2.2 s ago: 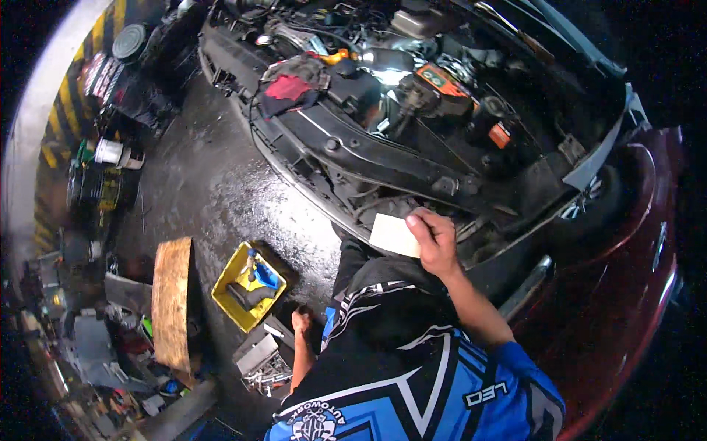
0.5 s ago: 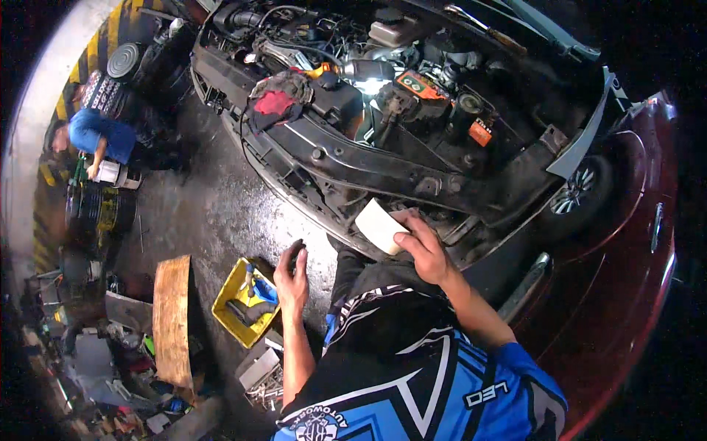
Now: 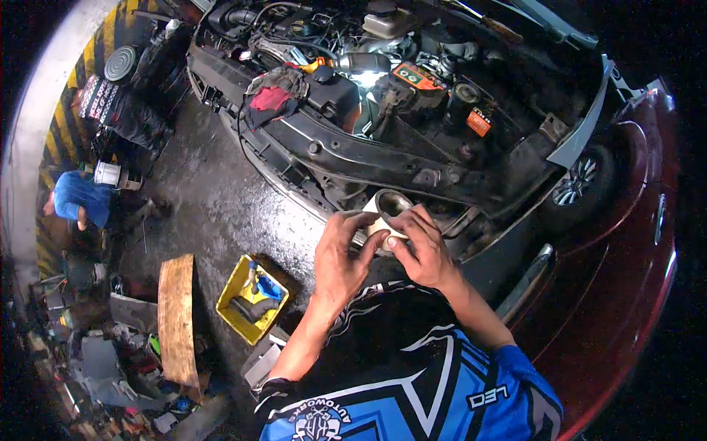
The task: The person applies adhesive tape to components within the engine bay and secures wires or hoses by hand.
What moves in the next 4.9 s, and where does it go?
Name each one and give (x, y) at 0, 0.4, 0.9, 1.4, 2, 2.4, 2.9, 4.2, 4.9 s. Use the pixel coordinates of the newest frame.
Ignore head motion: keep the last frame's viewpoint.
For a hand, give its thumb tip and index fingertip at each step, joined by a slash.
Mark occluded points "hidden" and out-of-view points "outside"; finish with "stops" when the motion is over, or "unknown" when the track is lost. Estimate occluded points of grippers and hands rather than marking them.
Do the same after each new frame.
roll of masking tape: (387, 214) (373, 215) (374, 211) (368, 215) (360, 213) (365, 211) (364, 215) (363, 227) (360, 231)
left hand: (382, 235)/(371, 218) (364, 238)/(358, 230) (363, 236)/(354, 224) (358, 238)/(351, 229) (349, 238)/(338, 224) (351, 236)/(343, 227) (345, 232)/(339, 216) (339, 218)/(336, 211) (331, 224)/(323, 222)
right hand: (393, 240)/(393, 222) (377, 245)/(374, 223) (377, 239)/(375, 221) (371, 246)/(368, 225) (364, 241)/(360, 219) (367, 240)/(362, 219) (370, 231)/(365, 211) (362, 232)/(362, 211) (356, 238)/(356, 215)

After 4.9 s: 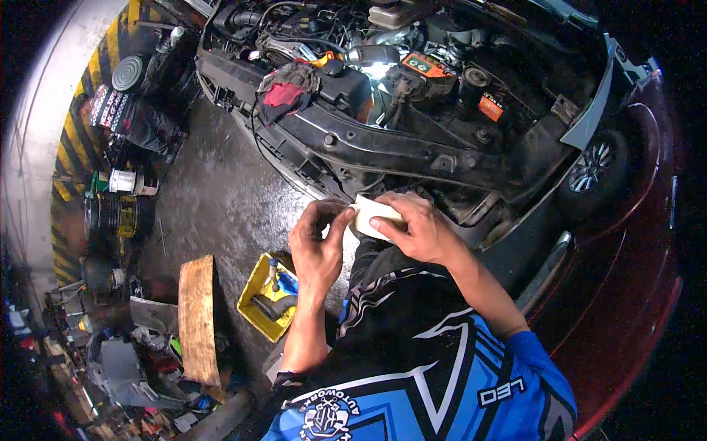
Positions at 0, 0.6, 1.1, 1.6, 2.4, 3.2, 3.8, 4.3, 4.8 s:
roll of masking tape: (379, 218) (380, 217) (382, 205) (319, 76) (303, 77) stops
strip of masking tape: hidden (342, 226) (331, 201) (250, 134) (355, 185) (392, 117) (390, 130) (390, 138) (389, 137)
left hand: (350, 212)/(342, 211) (329, 223)/(322, 220) (307, 198)/(299, 195) (226, 145)/(219, 142) (324, 157)/(321, 126) (351, 86)/(356, 74) (374, 110)/(385, 107) (382, 118)/(394, 112) (383, 116)/(392, 115)
right hand: (376, 224)/(374, 203) (375, 244)/(376, 212) (368, 186)/(373, 187) (308, 82)/(311, 72) (368, 189)/(375, 185) (407, 116)/(410, 124) (391, 139)/(394, 144) (389, 142)/(393, 144) (385, 145)/(388, 149)

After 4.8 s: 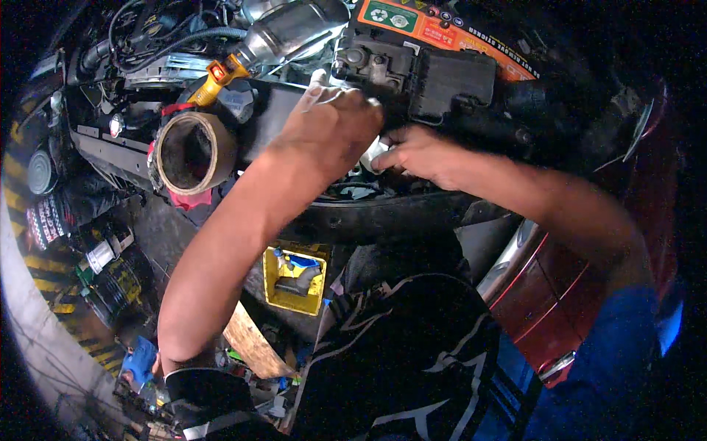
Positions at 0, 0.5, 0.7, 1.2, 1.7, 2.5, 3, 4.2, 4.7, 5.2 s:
strip of masking tape: (374, 155) (374, 153) hidden hidden hidden hidden hidden hidden hidden (342, 155)
left hand: (357, 133)/(368, 120) (357, 140)/(360, 134) (361, 136)/(364, 135) (354, 133)/(355, 133) (346, 127)/(351, 122) (356, 128)/(347, 132) (350, 138)/(346, 144) (343, 162)/(337, 154) (367, 159)/(361, 159) (337, 141)/(340, 130)
right hand: (372, 170)/(372, 158) (374, 170)/(376, 158) (376, 169)/(374, 159) (376, 158)/(373, 164) (372, 158)/(371, 163) (373, 157)/(361, 151) (351, 151)/(345, 150) (494, 188)/(499, 168) (491, 188)/(493, 171) (488, 190)/(491, 173)

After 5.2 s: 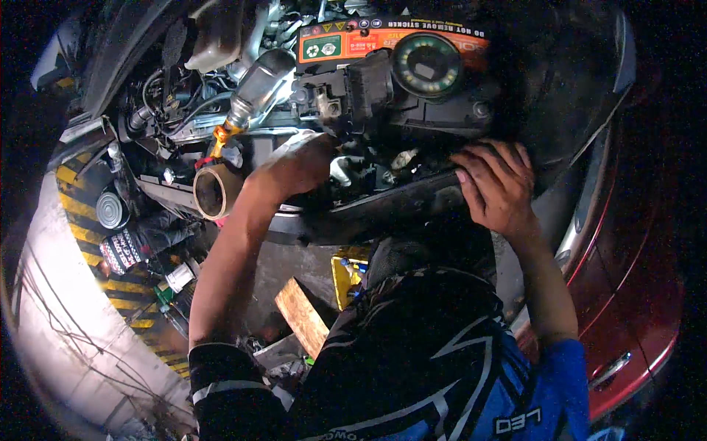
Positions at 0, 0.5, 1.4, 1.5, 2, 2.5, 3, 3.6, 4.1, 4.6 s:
roll of masking tape: (217, 191) (217, 191) (217, 191) (217, 191) (217, 191) (217, 191) (231, 224) (265, 249) (285, 249) (325, 260)
left hand: (333, 160)/(338, 149) (353, 173)/(359, 164) (348, 178)/(347, 175) (342, 174)/(343, 167) (220, 266)/(222, 258) (233, 243)/(234, 237) (228, 255)/(217, 244) (262, 268)/(251, 265) (276, 267)/(270, 266) (315, 280)/(301, 274)
right hand: (458, 175)/(457, 157) (457, 173)/(455, 155) (456, 174)/(454, 156) (457, 175)/(454, 157) (467, 177)/(466, 155) (256, 232)/(229, 221) (248, 244)/(246, 226) (276, 276)/(269, 263) (294, 276)/(286, 266) (334, 291)/(328, 282)

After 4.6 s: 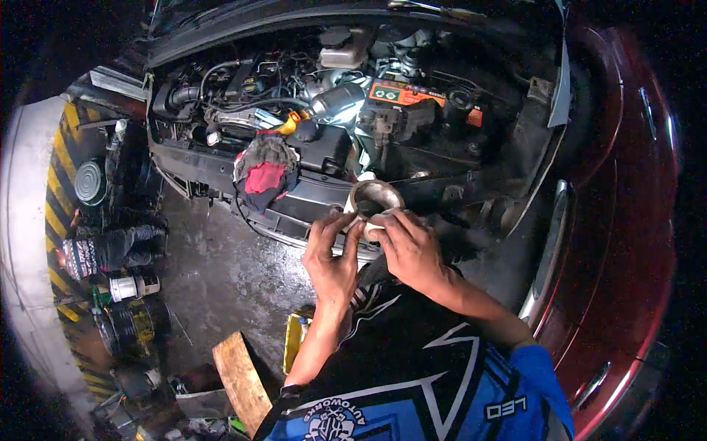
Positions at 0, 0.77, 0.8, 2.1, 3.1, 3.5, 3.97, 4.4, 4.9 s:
roll of masking tape: (374, 207) (396, 195) (396, 194) (381, 240) (362, 239) (354, 200) (288, 148) stops
strip of masking tape: hidden hidden hidden (350, 238) (287, 239) (259, 248) (239, 219) (313, 187) (385, 158)
left hand: (359, 226)/(348, 219) (379, 219)/(372, 213) (383, 220)/(376, 213) (341, 228)/(342, 231) (246, 227)/(240, 232) (197, 263)/(191, 268) (218, 234)/(213, 228) (292, 188)/(287, 175) (354, 129)/(362, 115)
right hand: (377, 234)/(376, 221) (389, 236)/(388, 215) (390, 234)/(390, 214) (379, 263)/(376, 231) (338, 232)/(347, 226) (353, 177)/(357, 188) (283, 186)/(282, 162) (348, 206)/(368, 179) (393, 169)/(399, 164)

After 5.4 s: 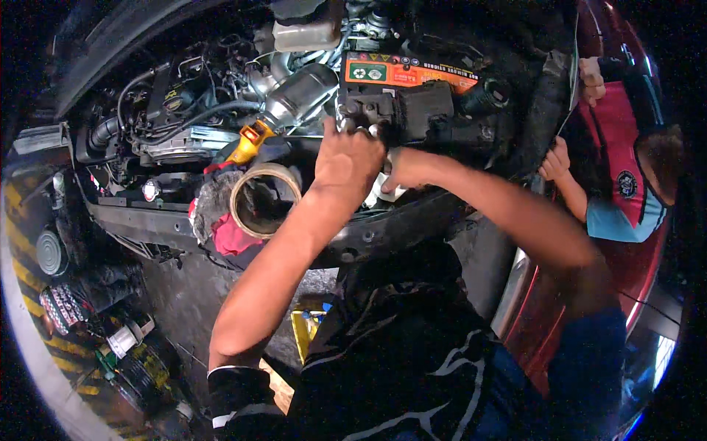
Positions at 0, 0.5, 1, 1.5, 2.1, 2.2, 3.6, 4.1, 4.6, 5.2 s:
left hand: (362, 157)/(366, 149) (345, 162)/(351, 146) (359, 164)/(359, 158) (362, 175)/(358, 163) (361, 177)/(357, 180) (359, 176)/(353, 179) (363, 198)/(360, 202) (366, 190)/(368, 191) stops
right hand: (387, 194)/(397, 182) (379, 200)/(393, 191) (380, 193)/(389, 191) (382, 188)/(383, 194) (385, 192)/(386, 195) (376, 196)/(378, 198) (377, 199)/(376, 194) (456, 198)/(449, 173) (467, 181)/(470, 170) (468, 179)/(470, 171)

